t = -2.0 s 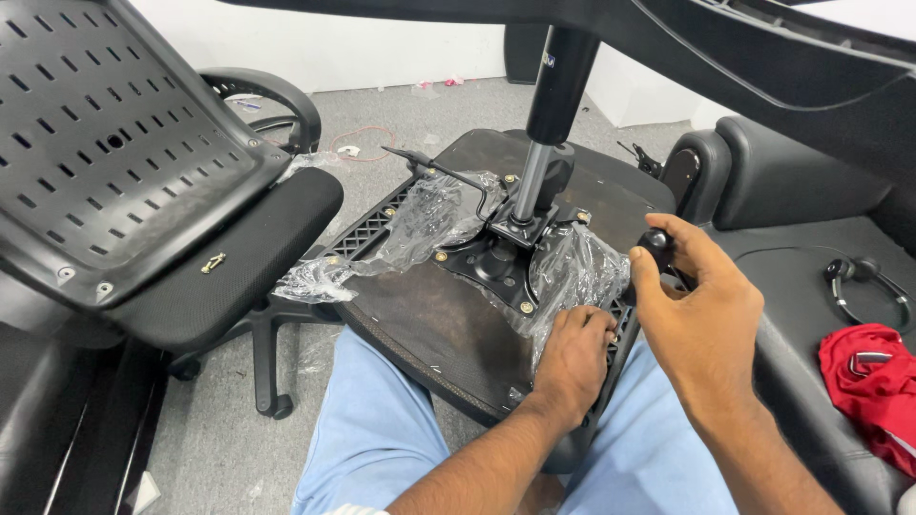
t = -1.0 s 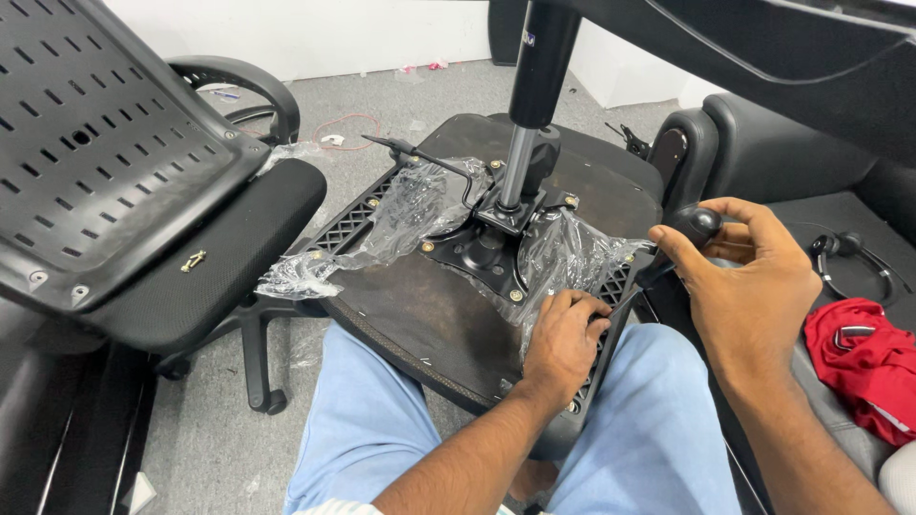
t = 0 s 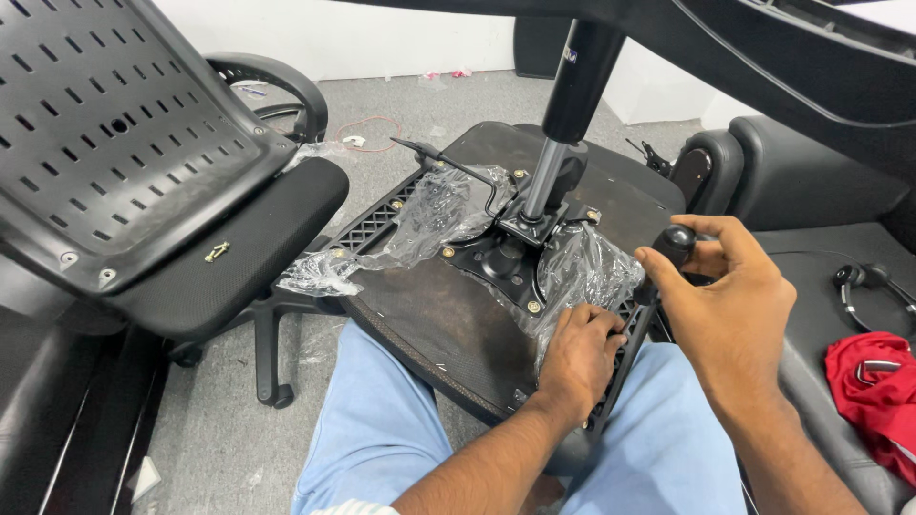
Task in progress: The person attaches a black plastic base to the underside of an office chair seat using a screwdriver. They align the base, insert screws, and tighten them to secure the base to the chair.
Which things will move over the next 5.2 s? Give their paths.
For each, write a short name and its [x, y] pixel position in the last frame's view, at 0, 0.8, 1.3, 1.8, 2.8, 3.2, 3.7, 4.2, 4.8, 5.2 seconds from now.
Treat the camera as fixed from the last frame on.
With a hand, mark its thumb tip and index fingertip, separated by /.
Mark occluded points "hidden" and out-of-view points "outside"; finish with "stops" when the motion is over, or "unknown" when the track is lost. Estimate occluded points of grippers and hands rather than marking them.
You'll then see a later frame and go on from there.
black-handled screwdriver: [653, 283] [661, 283] [663, 284] [666, 281] [666, 283] [652, 292] [673, 283] [666, 282] [674, 279] [678, 283]
right hand: [648, 255]/[678, 227] [666, 244]/[694, 226] [673, 245]/[705, 226] [678, 244]/[701, 218] [682, 243]/[705, 213] [649, 252]/[678, 229] [685, 245]/[707, 218] [671, 246]/[696, 214] [685, 243]/[710, 203] [685, 242]/[718, 214]

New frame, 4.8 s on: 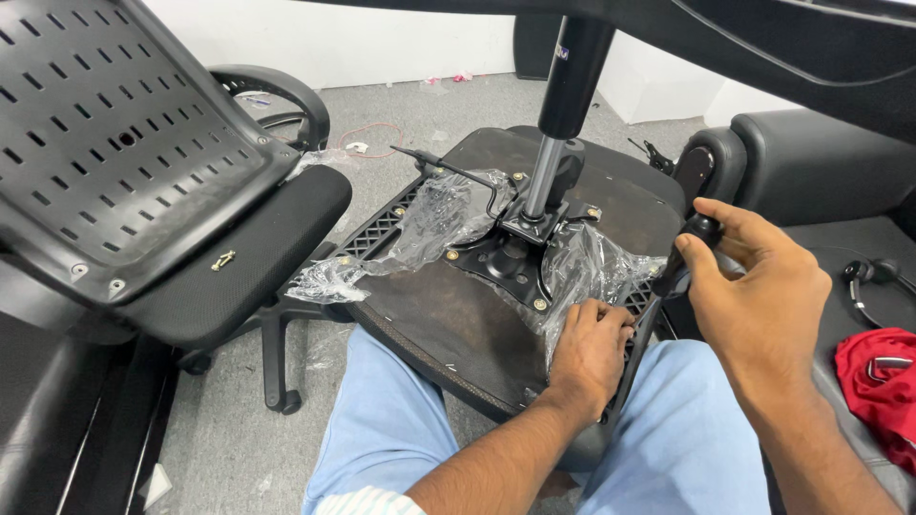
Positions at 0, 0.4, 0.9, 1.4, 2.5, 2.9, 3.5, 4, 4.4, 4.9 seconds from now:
black-handled screwdriver: [671, 272] [676, 276] [685, 275] [688, 272] [684, 277] [690, 280] [681, 278] [684, 275] [677, 273] [671, 279]
right hand: [682, 236]/[704, 196] [681, 235]/[712, 207] [700, 237]/[730, 211] [714, 235]/[736, 205] [702, 243]/[719, 209] [690, 241]/[740, 221] [690, 241]/[723, 206] [694, 237]/[720, 199] [681, 238]/[716, 216] [691, 245]/[706, 216]

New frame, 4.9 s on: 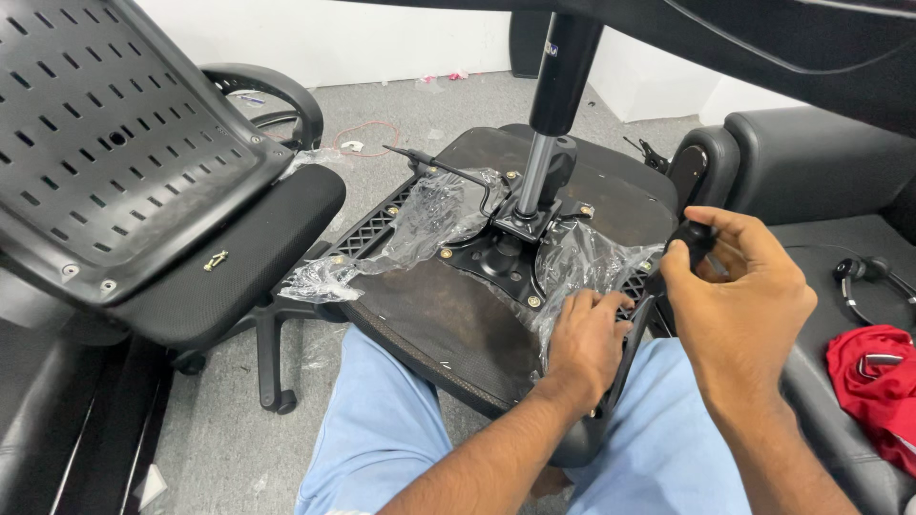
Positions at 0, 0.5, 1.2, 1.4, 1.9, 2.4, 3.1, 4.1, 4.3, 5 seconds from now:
black-handled screwdriver: [661, 276] [675, 258] [694, 252] [697, 252] [688, 248] [686, 249] [674, 245] [693, 245] [688, 246] [672, 248]
left hand: [628, 324]/[629, 304] [700, 273]/[698, 249] [712, 281]/[682, 246] [697, 282]/[689, 254] [689, 281]/[686, 256] [695, 280]/[676, 255] [688, 265]/[663, 240] [699, 268]/[689, 242] [697, 269]/[679, 238] [683, 276]/[652, 258]
right hand: [680, 241]/[695, 213] [691, 234]/[711, 207] [710, 223]/[734, 206] [712, 226]/[734, 203] [709, 236]/[701, 207] [691, 220]/[719, 186] [682, 226]/[701, 191] [695, 221]/[722, 190] [698, 220]/[722, 190] [681, 230]/[699, 193]

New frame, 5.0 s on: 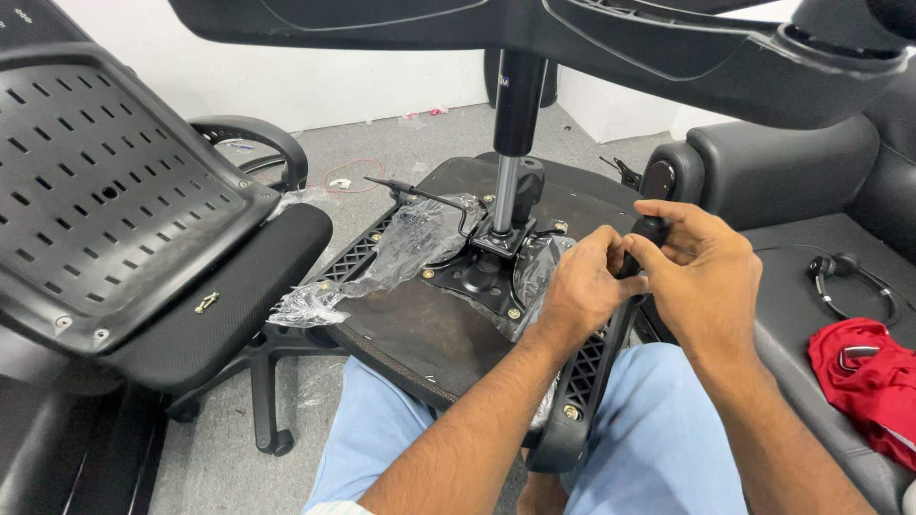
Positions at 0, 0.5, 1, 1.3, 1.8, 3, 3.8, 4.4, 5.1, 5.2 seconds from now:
left hand: [646, 286]/[616, 270] [652, 284]/[620, 272] [648, 273]/[638, 252] [660, 278]/[636, 241] [655, 274]/[624, 256] [630, 275]/[641, 254] [640, 279]/[637, 262] [645, 276]/[651, 252] [647, 275]/[645, 253] [648, 272]/[639, 253]
right hand: [635, 243]/[648, 208] [633, 237]/[652, 211] [642, 237]/[665, 201] [645, 237]/[670, 197] [622, 236]/[643, 205] [638, 242]/[659, 200] [640, 246]/[664, 201] [649, 241]/[660, 200] [640, 238]/[654, 197] [634, 239]/[652, 199]

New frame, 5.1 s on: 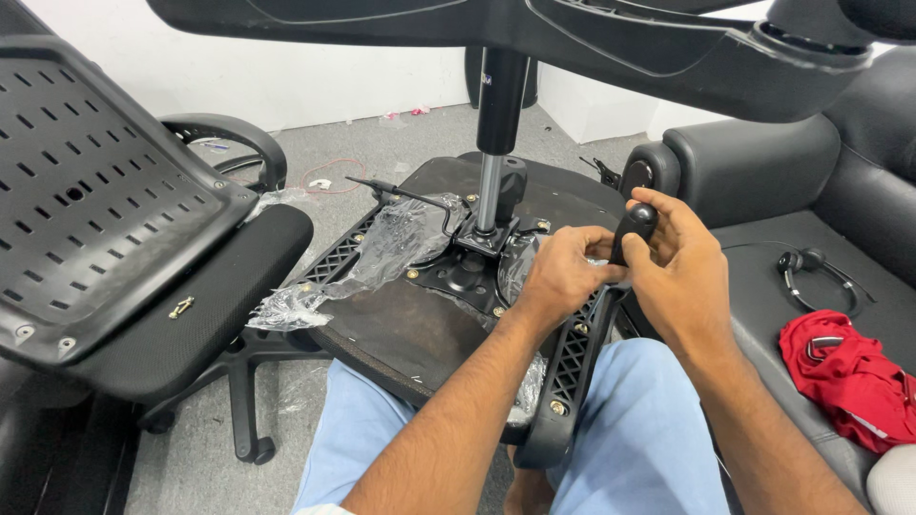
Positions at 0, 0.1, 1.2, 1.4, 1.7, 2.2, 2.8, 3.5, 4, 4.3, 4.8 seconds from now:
left hand: [628, 270]/[626, 248] [629, 267]/[620, 248] [636, 266]/[629, 242] [638, 276]/[610, 255] [626, 272]/[629, 239] [628, 279]/[619, 259] [632, 278]/[616, 265] [637, 285]/[602, 261] [634, 282]/[605, 263] [634, 273]/[640, 244] [636, 274]/[639, 248]
right hand: [621, 233]/[634, 192] [616, 234]/[632, 194] [627, 232]/[640, 194] [618, 238]/[642, 198] [638, 240]/[655, 195] [623, 236]/[644, 200] [623, 233]/[646, 198] [621, 232]/[638, 198] [621, 237]/[640, 204] [640, 229]/[649, 189] [636, 230]/[648, 192]

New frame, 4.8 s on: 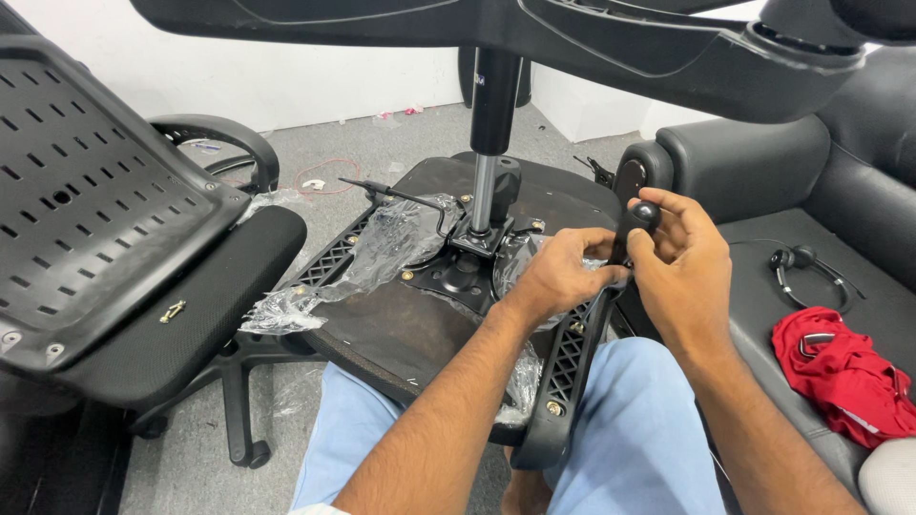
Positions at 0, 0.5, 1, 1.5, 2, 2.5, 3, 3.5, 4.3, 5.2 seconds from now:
black-handled screwdriver: [621, 248] [625, 250] [627, 249] [622, 247] [617, 246] [621, 248] [621, 250] [619, 252] [711, 291] [620, 318]
left hand: [632, 273]/[634, 247] [634, 279]/[631, 264] [635, 277]/[635, 258] [631, 276]/[629, 254] [632, 274]/[624, 247] [630, 279]/[624, 258] [640, 277]/[624, 253] [640, 282]/[620, 255] [580, 325]/[590, 312] [583, 330]/[586, 321]
right hand: [631, 229]/[643, 191] [640, 236]/[645, 190] [640, 235]/[652, 192] [633, 232]/[647, 191] [627, 234]/[643, 188] [631, 233]/[649, 190] [629, 235]/[648, 186] [625, 238]/[651, 186] [717, 236]/[752, 190] [594, 329]/[603, 333]

